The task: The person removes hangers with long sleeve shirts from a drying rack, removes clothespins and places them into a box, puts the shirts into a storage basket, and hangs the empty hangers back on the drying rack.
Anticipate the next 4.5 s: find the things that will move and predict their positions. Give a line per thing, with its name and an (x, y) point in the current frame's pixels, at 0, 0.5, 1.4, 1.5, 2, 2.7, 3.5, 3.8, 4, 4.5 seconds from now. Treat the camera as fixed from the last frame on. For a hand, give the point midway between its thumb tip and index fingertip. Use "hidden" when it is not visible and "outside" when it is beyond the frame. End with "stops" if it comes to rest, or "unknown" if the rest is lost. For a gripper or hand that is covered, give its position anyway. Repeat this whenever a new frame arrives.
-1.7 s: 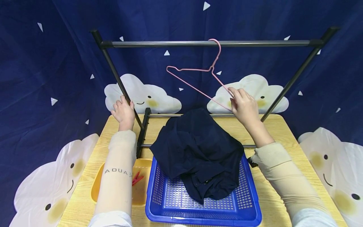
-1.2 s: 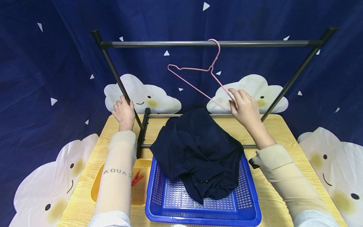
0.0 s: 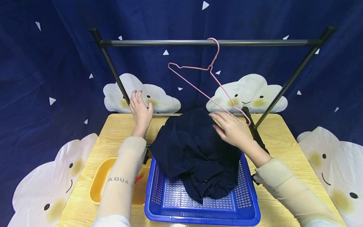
navy long sleeve shirt: (197, 154) (197, 154) (198, 155) (198, 155) (197, 155) (197, 152) (200, 157) (200, 163) (200, 165) (199, 167)
left hand: (147, 96) (172, 112) (182, 132) (183, 133) (187, 137) (184, 131) (189, 147) (192, 155) stops
right hand: (214, 121) (216, 128) (215, 133) (214, 134) (210, 136) (214, 135) (222, 156) (219, 161) (214, 159) (211, 160)

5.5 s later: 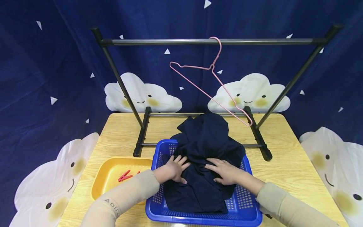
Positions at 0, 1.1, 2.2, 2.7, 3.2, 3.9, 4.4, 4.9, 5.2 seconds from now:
navy long sleeve shirt: (201, 166) (201, 165) (202, 165) (202, 164) (201, 165) (198, 172) (199, 174) (199, 177) (198, 180)
left hand: (191, 173) (199, 137) (196, 136) (198, 136) (194, 133) (191, 153) (181, 162) (197, 165) (196, 171)
right hand: (211, 173) (221, 129) (218, 133) (218, 132) (210, 146) (202, 165) (211, 154) (211, 163) (210, 167)

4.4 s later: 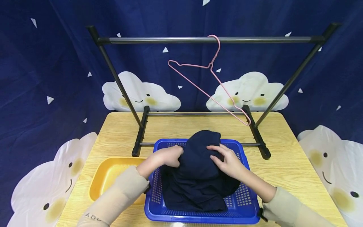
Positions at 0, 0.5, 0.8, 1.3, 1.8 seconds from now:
navy long sleeve shirt: (198, 173) (198, 176) (197, 179) (198, 181) hidden
left hand: (180, 162) (196, 165) (195, 170) (191, 173) unknown
right hand: (210, 153) (210, 162) (209, 166) (210, 168) unknown

